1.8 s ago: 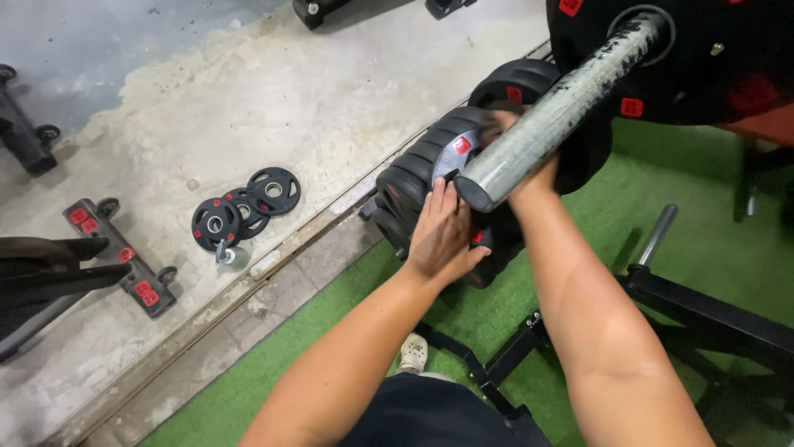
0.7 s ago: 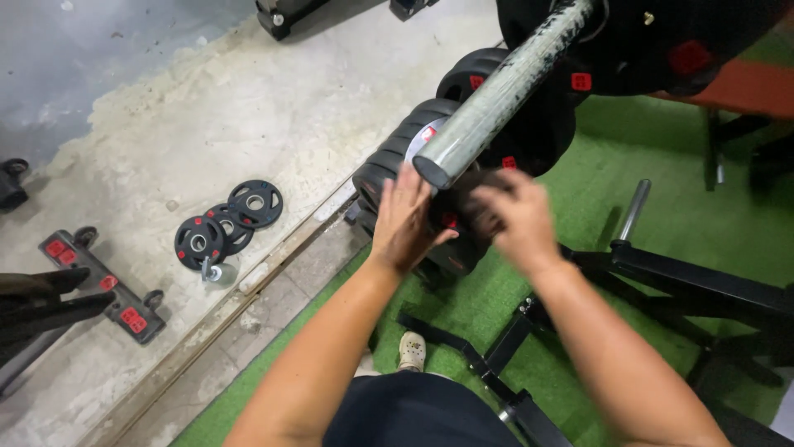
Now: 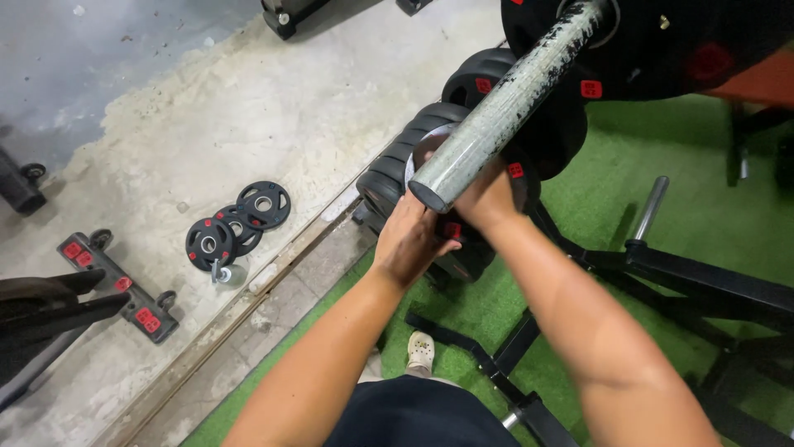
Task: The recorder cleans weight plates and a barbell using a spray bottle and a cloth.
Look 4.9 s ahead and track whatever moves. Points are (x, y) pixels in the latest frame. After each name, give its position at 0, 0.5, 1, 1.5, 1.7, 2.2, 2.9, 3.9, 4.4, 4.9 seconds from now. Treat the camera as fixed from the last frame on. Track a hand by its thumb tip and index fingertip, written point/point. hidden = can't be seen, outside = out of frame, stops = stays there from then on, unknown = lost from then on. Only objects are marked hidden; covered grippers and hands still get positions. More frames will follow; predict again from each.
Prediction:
brown cleaning cloth: (431, 149) (509, 183) (459, 124) (477, 230) (491, 184) (491, 159) (490, 129) (472, 172) (464, 191) (421, 186)
black weight plate with red labels: (464, 181) (459, 186) (468, 191) (459, 179) (446, 176) (440, 167) (448, 171) (446, 172) (440, 168) (465, 166)
left hand: (456, 251)/(440, 188) (451, 252)/(431, 195) (429, 257)/(379, 191) (408, 217)/(404, 164) (435, 236)/(422, 168) (432, 227)/(417, 162) (440, 233)/(419, 174) (435, 233)/(428, 173) (430, 229)/(422, 165) (417, 219)/(388, 149)
right hand: (430, 163)/(437, 153) (508, 212)/(509, 175) (441, 167)/(439, 143) (502, 250)/(470, 232) (509, 210)/(488, 174) (437, 165)/(439, 147) (478, 137)/(491, 107) (449, 162)/(444, 146) (453, 157)/(466, 144) (442, 200)/(416, 178)

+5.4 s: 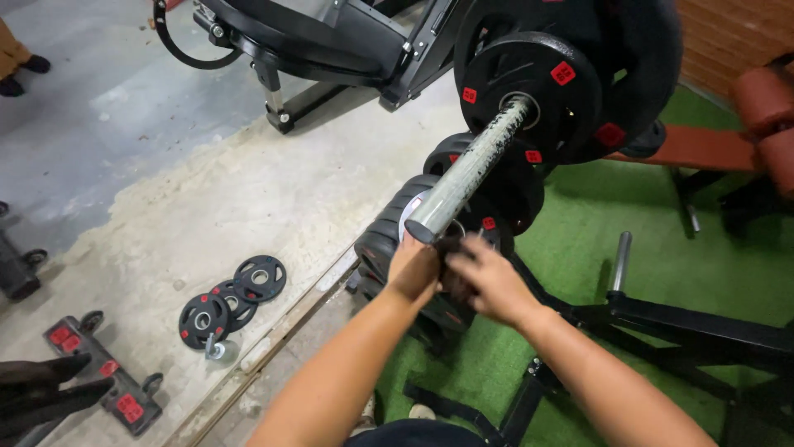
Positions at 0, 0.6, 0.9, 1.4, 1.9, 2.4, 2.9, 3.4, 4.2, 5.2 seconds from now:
brown cleaning cloth: (455, 267) (442, 189) (488, 222) (495, 260) (504, 238) (411, 211) (430, 263) (526, 280) (491, 342) (520, 216)
black weight plate with red labels: (450, 237) (458, 240) (457, 242) (457, 238) (458, 241) (458, 242) (460, 241) (451, 229) (503, 265) (459, 234)
left hand: (444, 284)/(437, 226) (445, 281)/(434, 253) (447, 289)/(436, 266) (455, 296)/(437, 245) (454, 290)/(433, 240) (454, 285)/(450, 272) (459, 334)/(475, 321) (460, 290)/(470, 236) (494, 252)/(499, 247) (435, 242)/(419, 219)
right hand: (467, 290)/(451, 260) (441, 201)/(439, 183) (497, 239)/(487, 214) (519, 291)/(500, 261) (517, 258)/(506, 232) (423, 233)/(414, 223) (450, 275)/(430, 267) (530, 273)/(537, 257) (529, 286)/(491, 286) (519, 235)/(527, 206)

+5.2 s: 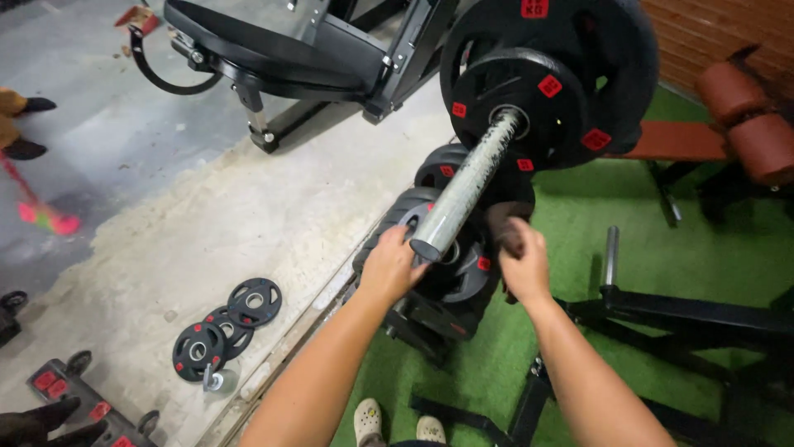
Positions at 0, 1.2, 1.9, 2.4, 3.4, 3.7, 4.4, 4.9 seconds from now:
brown cleaning cloth: (505, 231) (423, 304) (479, 253) (453, 274) (515, 275) (524, 281) (494, 234) (497, 232)
black weight plate with red labels: (447, 252) (432, 260) (426, 253) (426, 252) (431, 251) (434, 246) (454, 258) (453, 257)
left hand: (424, 261)/(406, 238) (398, 299)/(408, 250) (396, 283)/(403, 244) (394, 274)/(403, 247) (497, 284)/(443, 248) (465, 297)/(442, 247) (442, 303)/(449, 250) (452, 326)/(450, 253)
right hand: (505, 250)/(512, 220) (434, 328)/(424, 305) (482, 282)/(466, 255) (461, 293)/(447, 278) (524, 267)/(511, 263) (532, 271)/(519, 266) (496, 261)/(484, 243) (499, 251)/(490, 236)

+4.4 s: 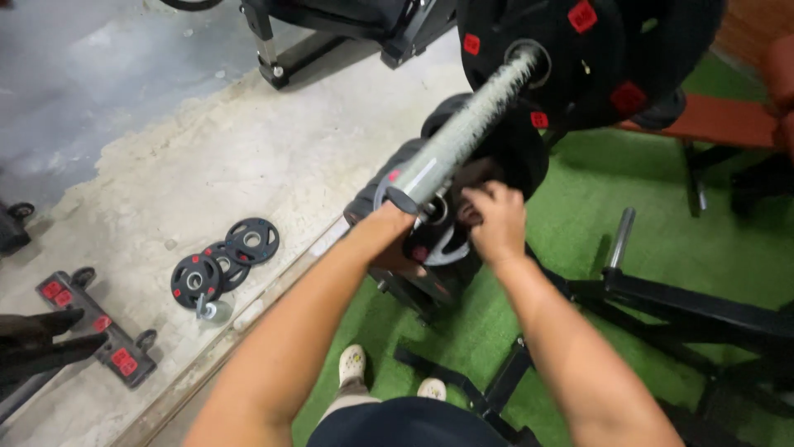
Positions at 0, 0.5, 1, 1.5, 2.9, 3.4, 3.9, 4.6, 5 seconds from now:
brown cleaning cloth: (474, 189) (479, 188) (473, 198) (443, 246) (469, 182) (478, 272) (508, 264) (484, 195) (479, 224)
black weight plate with red labels: (433, 210) (431, 208) (430, 212) (424, 213) (433, 208) (420, 214) (422, 213) (447, 221) (461, 222)
left hand: (415, 253)/(429, 200) (418, 274)/(429, 203) (417, 278)/(431, 220) (413, 277)/(428, 218) (420, 273)/(427, 205) (455, 284)/(428, 205) (433, 266)/(430, 196) (424, 261)/(440, 227) (460, 293)/(444, 204)
right hand: (472, 216)/(462, 196) (478, 208)/(470, 190) (475, 229)/(465, 209) (452, 256)/(449, 250) (475, 194)/(466, 172) (484, 265)/(484, 244) (518, 251)/(504, 246) (482, 230)/(475, 210) (490, 251)/(473, 235)

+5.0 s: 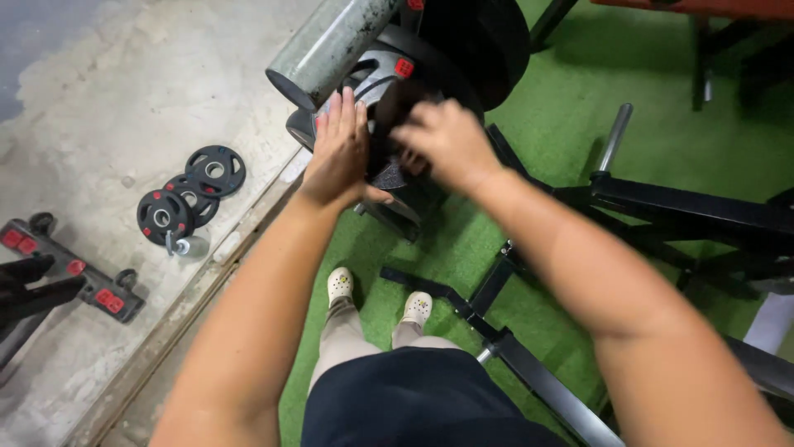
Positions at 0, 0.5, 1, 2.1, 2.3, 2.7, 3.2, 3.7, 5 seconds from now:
brown cleaning cloth: (403, 122) (391, 72) (407, 141) (425, 119) (384, 166) (339, 133) (317, 117) (335, 45) (249, 126)
black weight plate with red labels: (385, 120) (388, 117) (383, 116) (361, 112) (359, 126) (341, 133) (339, 130) (338, 112) (313, 120)
left hand: (391, 204)/(361, 99) (389, 204)/(362, 97) (381, 196)/(358, 89) (376, 194)/(334, 105) (372, 186)/(332, 122) (379, 202)/(320, 128) (376, 204)/(313, 125) (377, 191)/(325, 126) (358, 185)/(332, 161)
right hand: (420, 153)/(396, 136) (398, 101)/(381, 74) (431, 164)/(401, 144) (427, 156)/(402, 135) (403, 197)/(375, 180) (355, 144)/(330, 127) (339, 144)/(307, 130) (352, 65)/(320, 42) (300, 145)/(256, 141)

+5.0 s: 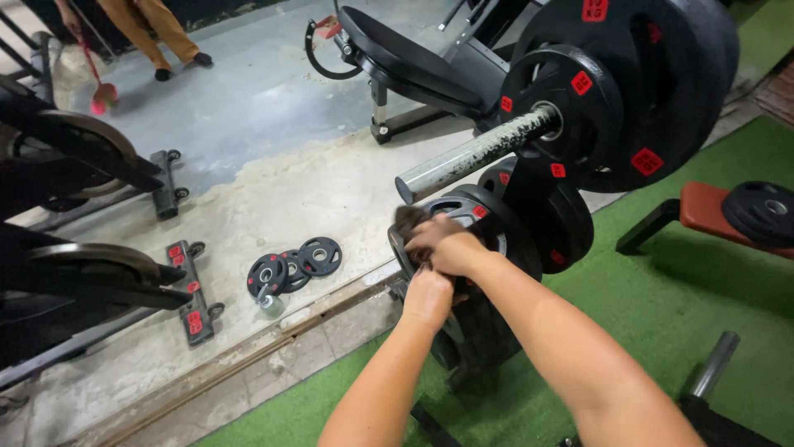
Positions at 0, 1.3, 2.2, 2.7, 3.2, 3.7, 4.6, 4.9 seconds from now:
brown cleaning cloth: (412, 232) (470, 221) (418, 253) (422, 254) (439, 243) (445, 265) (450, 208) (460, 246)
black weight plate with red labels: (447, 246) (456, 247) (472, 242) (466, 239) (449, 236) (452, 240) (455, 247) (450, 240)
left hand: (462, 299)/(449, 277) (421, 256)/(426, 244) (445, 244)/(454, 228) (438, 248)/(450, 223) (411, 271)/(440, 221) (409, 269)/(435, 229) (419, 287)/(438, 236) (419, 252)/(432, 221)
right hand: (436, 252)/(411, 242) (465, 237)/(469, 214) (423, 270)/(420, 245) (427, 267)/(423, 246) (449, 239)/(435, 224) (449, 231)/(464, 225) (444, 214)/(447, 205) (460, 213)/(469, 209)

